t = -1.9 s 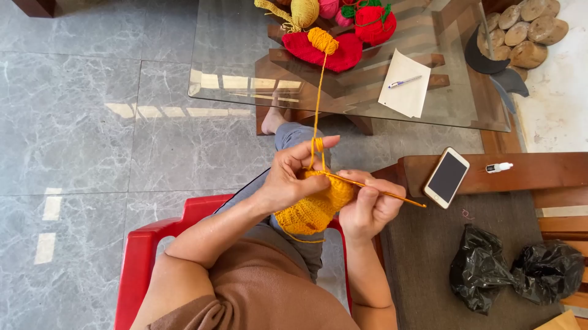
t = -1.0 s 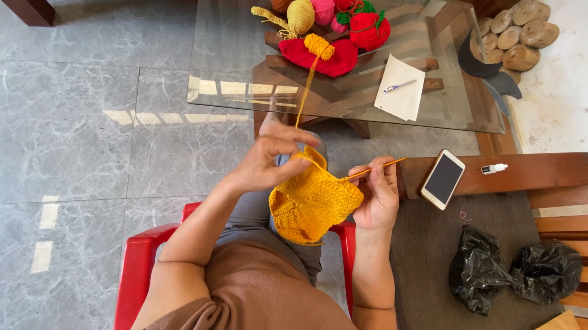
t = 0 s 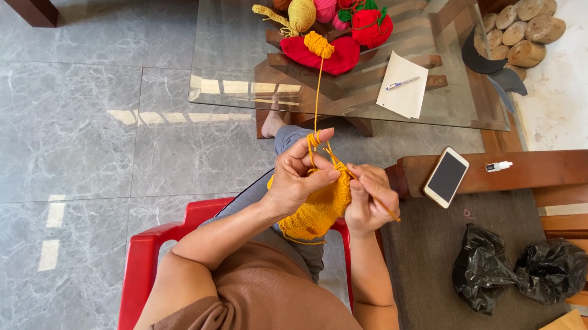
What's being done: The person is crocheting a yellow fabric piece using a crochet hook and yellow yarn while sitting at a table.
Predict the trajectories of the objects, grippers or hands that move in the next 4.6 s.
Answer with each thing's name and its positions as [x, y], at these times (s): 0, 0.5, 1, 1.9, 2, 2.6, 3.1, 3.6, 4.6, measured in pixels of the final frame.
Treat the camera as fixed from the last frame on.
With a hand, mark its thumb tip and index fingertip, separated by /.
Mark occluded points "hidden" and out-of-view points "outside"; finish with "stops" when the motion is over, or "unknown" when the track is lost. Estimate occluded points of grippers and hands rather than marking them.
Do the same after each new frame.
orange crochet hook: [363, 185] [368, 172] [378, 177] [378, 175] [370, 172] [373, 166] [363, 174] [362, 177] [350, 179]
left hand: [338, 175]/[328, 131] [334, 172]/[325, 129] [328, 175]/[321, 125] [331, 179]/[330, 135] [333, 175]/[331, 139] [315, 138]/[315, 137] [341, 177]/[325, 121] [337, 169]/[314, 118] [328, 166]/[305, 116]
right hand: [353, 179]/[360, 180] [368, 170]/[366, 171] [380, 175]/[379, 174] [380, 174]/[377, 174] [373, 172]/[371, 171] [383, 164]/[380, 165] [352, 167]/[356, 169] [352, 171]/[360, 172] [340, 176]/[345, 177]

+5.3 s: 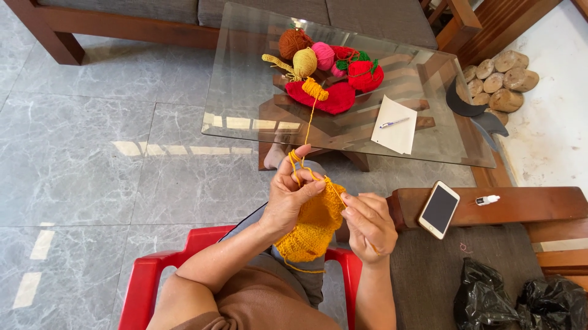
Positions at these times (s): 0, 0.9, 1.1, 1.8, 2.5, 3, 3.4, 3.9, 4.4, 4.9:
orange crochet hook: [350, 211] [359, 204] [365, 198] [362, 207] [356, 197] [366, 204] [357, 211] [358, 203] [370, 202] [364, 214]
left hand: [324, 184]/[307, 147] [327, 186]/[317, 155] [326, 185]/[315, 154] [324, 183]/[312, 154] [319, 181]/[310, 153] [323, 184]/[312, 156] [326, 184]/[316, 156] [330, 186]/[322, 160] [327, 187]/[317, 162] [328, 186]/[318, 166]
right hand: [342, 214]/[342, 214] [354, 206]/[355, 206] [365, 200]/[368, 198] [359, 208]/[363, 208] [358, 201]/[359, 198] [366, 204]/[368, 202] [350, 209]/[352, 209] [356, 204]/[353, 198] [377, 205]/[366, 201] [359, 209]/[354, 203]

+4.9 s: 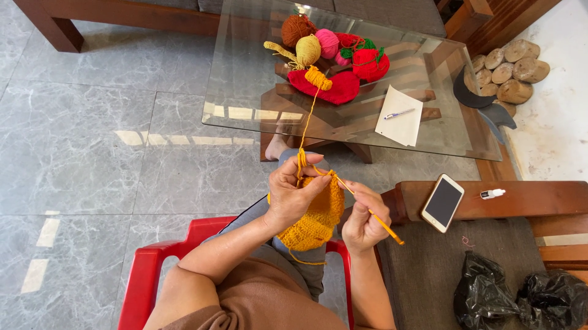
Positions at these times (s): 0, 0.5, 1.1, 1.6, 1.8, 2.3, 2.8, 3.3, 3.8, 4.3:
yellow crocheted fabric piece: [312, 216] [310, 216] [312, 216] [311, 217] [311, 217] [309, 216] [309, 221] [304, 222] [303, 225] [312, 224]
orange crochet hook: [367, 207] [343, 204] [355, 203] [359, 200] [360, 200] [360, 201] [352, 199] [349, 207] [367, 202] [376, 197]
left hand: [330, 178]/[320, 157] [326, 178]/[322, 160] [322, 174]/[320, 157] [326, 175]/[321, 158] [326, 176]/[321, 160] [325, 175]/[321, 161] [337, 193]/[321, 142] [333, 198]/[313, 140] [331, 208]/[314, 139] [323, 184]/[312, 133]
right hand: [362, 201]/[356, 195] [334, 205]/[333, 198] [354, 208]/[347, 200] [366, 204]/[358, 196] [366, 203]/[360, 195] [362, 200]/[355, 195] [348, 198]/[342, 192] [338, 201]/[337, 198] [365, 202]/[358, 199] [379, 196]/[371, 195]

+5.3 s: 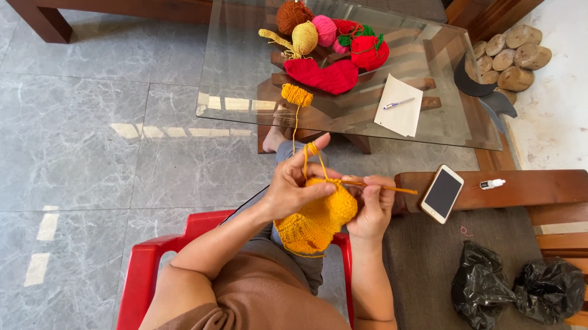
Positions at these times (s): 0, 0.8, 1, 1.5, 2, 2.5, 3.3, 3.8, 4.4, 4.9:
yellow crocheted fabric piece: [313, 218] [308, 217] [304, 221] [304, 221] [305, 220] [308, 221] [317, 221] [313, 211] [330, 199] [330, 198]
orange crochet hook: [371, 185] [375, 200] [376, 203] [371, 203] [371, 195] [367, 188] [374, 196] [374, 191] [394, 165] [399, 166]
small golden-yellow yarn skein: [297, 94] [297, 94] [297, 94] [297, 94] [297, 94] [297, 94] [297, 94] [328, 35] [335, 49] [335, 49]
left hand: [333, 193]/[326, 138] [324, 191]/[330, 148] [316, 192]/[332, 157] [315, 189]/[332, 160] [325, 189]/[332, 152] [335, 193]/[337, 152] [270, 103]/[274, 96] [314, 60]/[316, 9] [346, 173]/[340, 165] [340, 144]/[351, 93]
right hand: [377, 185]/[368, 183] [372, 200]/[367, 193] [374, 202]/[366, 196] [366, 200]/[361, 195] [375, 196]/[368, 192] [366, 187]/[359, 185] [363, 196]/[356, 196] [363, 192]/[352, 191] [393, 161]/[385, 162] [395, 162]/[389, 161]

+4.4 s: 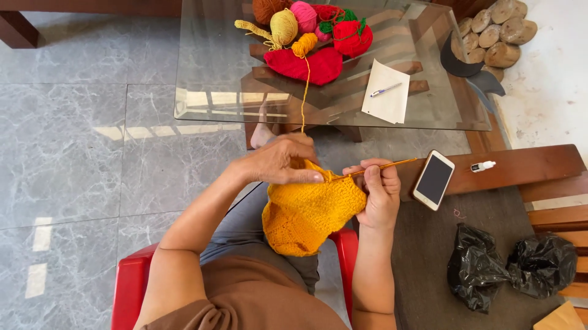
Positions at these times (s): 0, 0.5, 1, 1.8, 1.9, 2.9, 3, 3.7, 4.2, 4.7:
yellow crocheted fabric piece: [310, 209] [310, 206] [319, 208] [321, 217] [321, 214] [312, 220] [314, 220] [298, 223] stops
orange crochet hook: [374, 169] [380, 170] [383, 183] [398, 184] [396, 177] [363, 182] [368, 182] [344, 210] [361, 192] [357, 185]
left hand: [323, 182]/[319, 173] [316, 151]/[324, 97] [269, 100]/[264, 106] [295, 210]/[286, 206] [286, 207]/[271, 203] [304, 178]/[317, 141] [317, 183]/[297, 188] [332, 195]/[325, 146] [330, 206]/[330, 153] [327, 196]/[328, 155]
right hand: [373, 165]/[365, 166] [375, 166]/[369, 164] [386, 179]/[377, 180] [396, 183]/[387, 185] [392, 177]/[384, 180] [366, 178]/[358, 180] [371, 180]/[363, 180] [334, 194]/[338, 192] [358, 190]/[352, 188] [360, 183]/[355, 183]

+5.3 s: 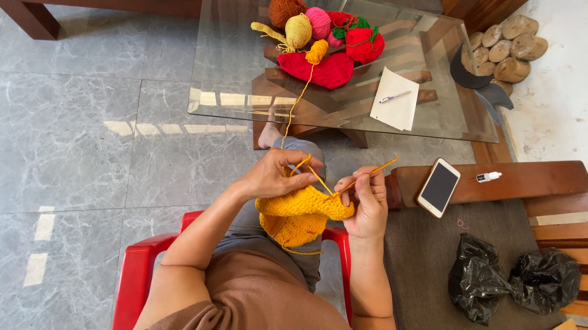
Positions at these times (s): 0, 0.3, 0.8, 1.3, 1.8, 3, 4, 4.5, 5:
orange crochet hook: [362, 179] [358, 178] [370, 189] [373, 187] [365, 197] [347, 181] [349, 192] [351, 190] [373, 203]
left hand: [315, 179]/[320, 169] [291, 167]/[290, 190] [331, 196]/[330, 142] [325, 203]/[329, 143] [320, 195]/[328, 146] [331, 193]/[335, 162] [330, 190]/[302, 118] [325, 193]/[312, 126] [321, 195]/[317, 128]
right hand: [365, 177]/[361, 178] [359, 178]/[353, 179] [369, 185]/[367, 185] [373, 185]/[370, 188] [352, 193]/[356, 192] [343, 177]/[344, 179] [346, 195]/[354, 192] [345, 189]/[345, 186] [369, 201]/[370, 202]

